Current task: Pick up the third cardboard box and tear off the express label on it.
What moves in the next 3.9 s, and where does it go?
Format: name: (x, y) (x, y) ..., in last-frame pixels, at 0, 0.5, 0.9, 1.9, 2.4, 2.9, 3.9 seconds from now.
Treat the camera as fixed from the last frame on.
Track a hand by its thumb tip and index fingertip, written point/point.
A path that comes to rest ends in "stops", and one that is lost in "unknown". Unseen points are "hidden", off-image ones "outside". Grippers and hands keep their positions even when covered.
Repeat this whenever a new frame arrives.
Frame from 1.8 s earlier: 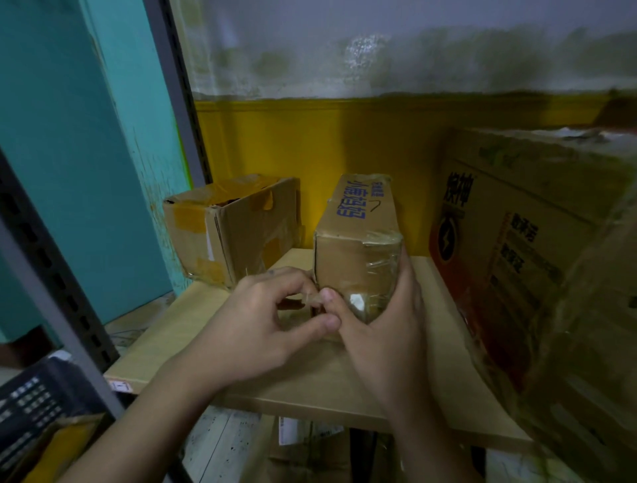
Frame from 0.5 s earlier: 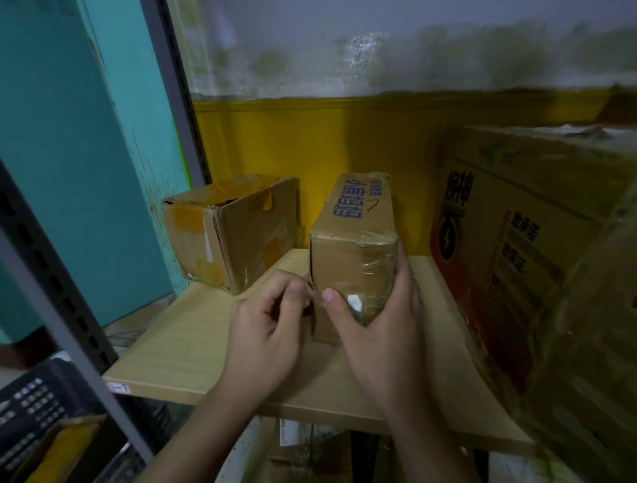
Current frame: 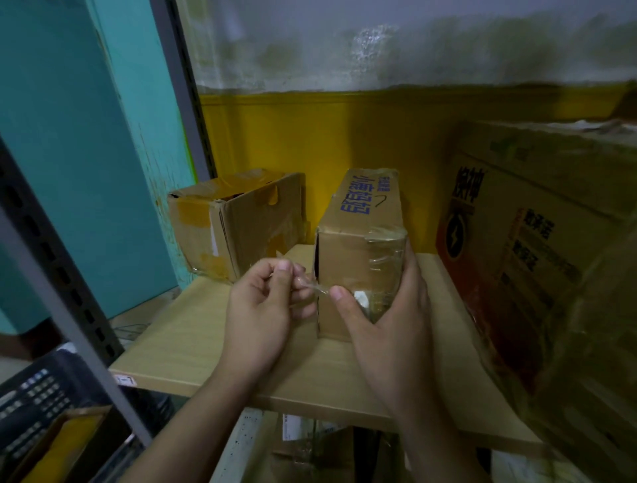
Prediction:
small cardboard box with blue lettering: (361, 247) (362, 248) (363, 245) (320, 243) (312, 258) (307, 267) (314, 237)
left hand: (285, 261)/(304, 275) (313, 268)/(317, 264) (311, 265)/(321, 269) (330, 298)/(281, 257) (258, 301)/(235, 259) (212, 318)/(211, 246) (194, 283)/(212, 266)
right hand: (330, 292)/(402, 233) (330, 291)/(398, 236) (330, 293)/(401, 234) (363, 321)/(350, 265) (355, 299)/(379, 252) (404, 235)/(426, 233) (482, 156)/(460, 144)

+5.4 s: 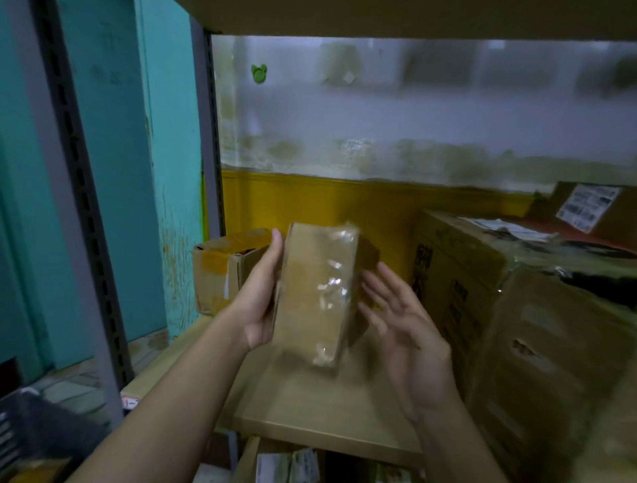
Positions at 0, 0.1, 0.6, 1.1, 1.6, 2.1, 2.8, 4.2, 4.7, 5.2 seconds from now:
small cardboard box with blue lettering: (323, 296) (322, 321) (336, 288) (329, 320) (304, 306) (303, 292) stops
brown and red cardboard box with lightning logo: (527, 344) (527, 344) (527, 344) (527, 344) (527, 344) (527, 344) (531, 341) (470, 266) (462, 268) (472, 268)
white express shipping label: (510, 229) (510, 229) (510, 229) (510, 229) (510, 229) (510, 229) (502, 228) (462, 256) (454, 262) (469, 264)
left hand: (280, 227)/(331, 257) (280, 233)/(328, 273) (354, 266)/(334, 242) (301, 264)/(296, 239) (273, 269)/(250, 246) (400, 254)/(404, 225) outside/(500, 218) (425, 383)/(407, 352) (429, 308)/(386, 257) (470, 196)/(446, 108)
right hand: (378, 315)/(373, 265) (382, 291)/(371, 276) (351, 289)/(355, 271) (328, 324)/(351, 294) (302, 316)/(317, 291) (390, 278)/(421, 220) outside (500, 362)/(526, 366) (483, 361)/(508, 342) (489, 356)/(510, 333)

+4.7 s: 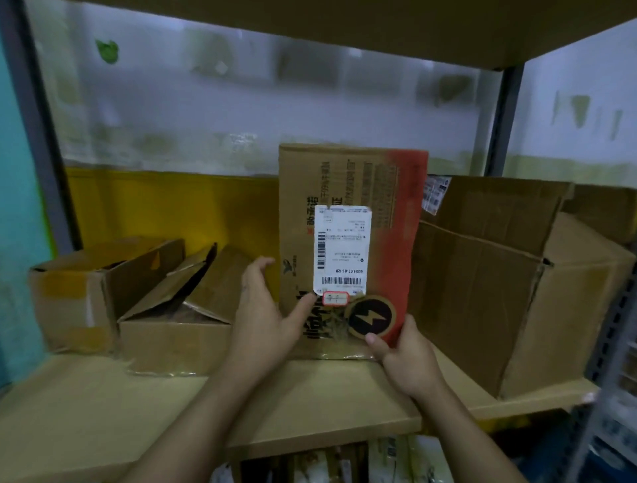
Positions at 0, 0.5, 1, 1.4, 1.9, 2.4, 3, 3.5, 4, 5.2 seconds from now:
white express shipping label: (342, 250) (353, 249) (349, 251) (350, 248) (344, 246) (348, 251) (352, 249) (357, 251) (356, 253) (349, 253)
left hand: (314, 295)/(271, 252) (338, 188)/(306, 105) (344, 194)/(318, 147) (337, 198)/(315, 151) (343, 160)/(306, 133) (353, 172)/(319, 150) (353, 172)/(318, 150) (351, 171)/(320, 148) (351, 175)/(321, 149) (350, 178)/(319, 150)
right hand: (366, 334)/(384, 313) (372, 329)/(387, 305) (375, 260)/(373, 248) (360, 284)/(369, 281) (360, 277)/(365, 283) (364, 276)/(373, 275) (366, 280)/(365, 279) (363, 280)/(363, 282) (359, 253)/(376, 250) (353, 238)/(382, 229)

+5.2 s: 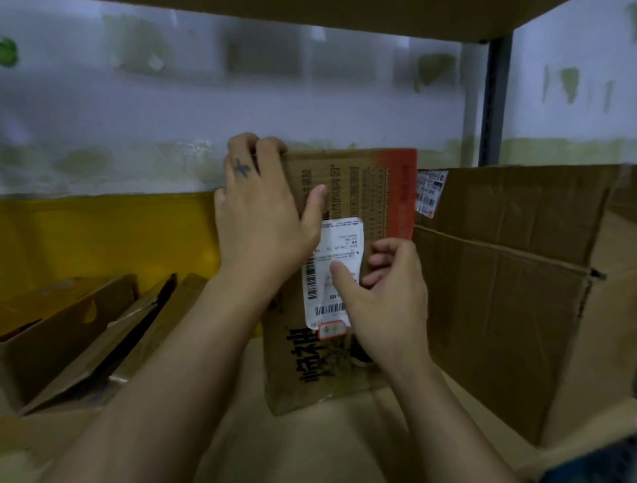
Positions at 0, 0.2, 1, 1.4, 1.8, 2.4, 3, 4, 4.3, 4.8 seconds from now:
brown and red cardboard box with lightning logo: (336, 277) (337, 276) (337, 278) (339, 276) (336, 273) (340, 276) (341, 279) (348, 266) (350, 263) (349, 258)
white express shipping label: (334, 271) (337, 272) (327, 274) (323, 275) (310, 273) (296, 270) (289, 268) (326, 284) (323, 284) (318, 290)
left hand: (322, 183)/(277, 150) (323, 183)/(278, 152) (324, 183)/(283, 147) (325, 185)/(281, 148) (297, 175)/(273, 148) (323, 189)/(286, 150) (311, 188)/(270, 149) stops
right hand: (334, 260)/(371, 244) (341, 254)/(360, 251) (342, 267)/(343, 265) (341, 266)/(353, 263) (324, 221)/(339, 230) (324, 251)/(335, 270) (314, 273)/(329, 292) (331, 317)/(357, 348) (339, 322)/(356, 353) (330, 329)/(340, 331)

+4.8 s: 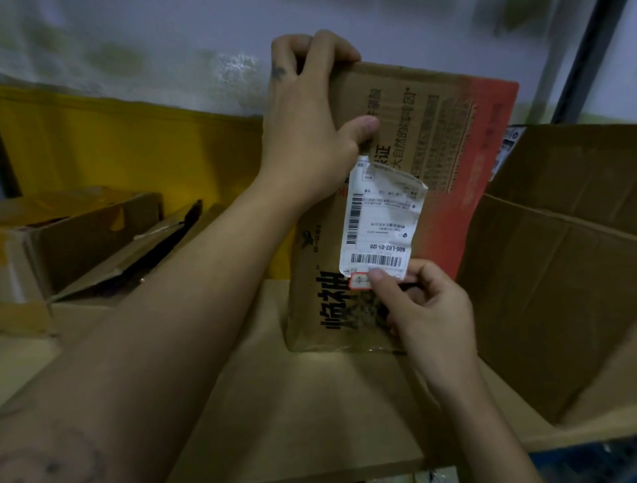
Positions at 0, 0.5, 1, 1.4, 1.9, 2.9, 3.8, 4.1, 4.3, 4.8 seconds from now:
brown and red cardboard box with lightning logo: (390, 211) (393, 214) (398, 217) (384, 223) (390, 226) (397, 218) stops
white express shipping label: (384, 219) (383, 205) (377, 184) outside (443, 160) outside outside hidden hidden hidden
left hand: (374, 114)/(348, 57) (377, 118)/(350, 59) (381, 120)/(363, 64) (371, 116)/(362, 57) (368, 156)/(360, 59) outside outside outside (621, 381)/(569, 319) (338, 168)/(349, 99)
right hand: (372, 272)/(379, 278) (376, 235)/(384, 266) (386, 194)/(389, 201) (484, 19)/(457, 42) (403, 205)/(384, 214) outside outside outside outside (382, 215)/(400, 165)

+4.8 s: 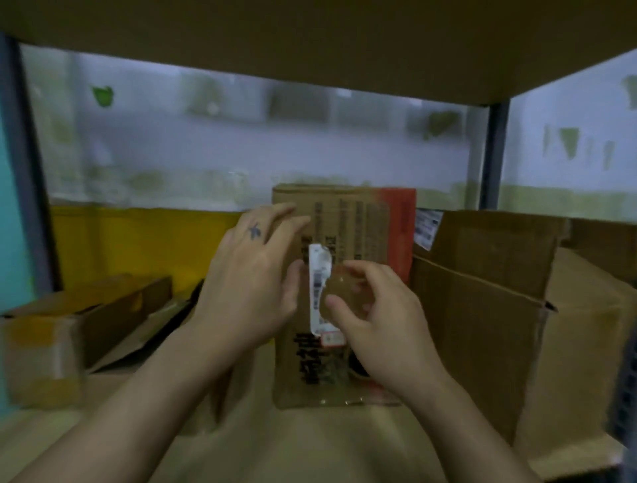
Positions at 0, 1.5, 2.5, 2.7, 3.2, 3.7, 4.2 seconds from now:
brown and red cardboard box with lightning logo: (343, 294) (333, 281) (337, 277) stops
left hand: (296, 263)/(300, 219) (296, 217)/(303, 183) (301, 219)/(307, 186) (303, 220)/(307, 185) (302, 217)/(308, 184) (302, 218)/(309, 185) (304, 217)/(313, 188)
right hand: (327, 293)/(338, 257) (319, 263)/(321, 239) (319, 265)/(322, 240) (318, 263)/(321, 242) (319, 263)/(319, 241) (323, 265)/(327, 249) (322, 247)/(345, 211)

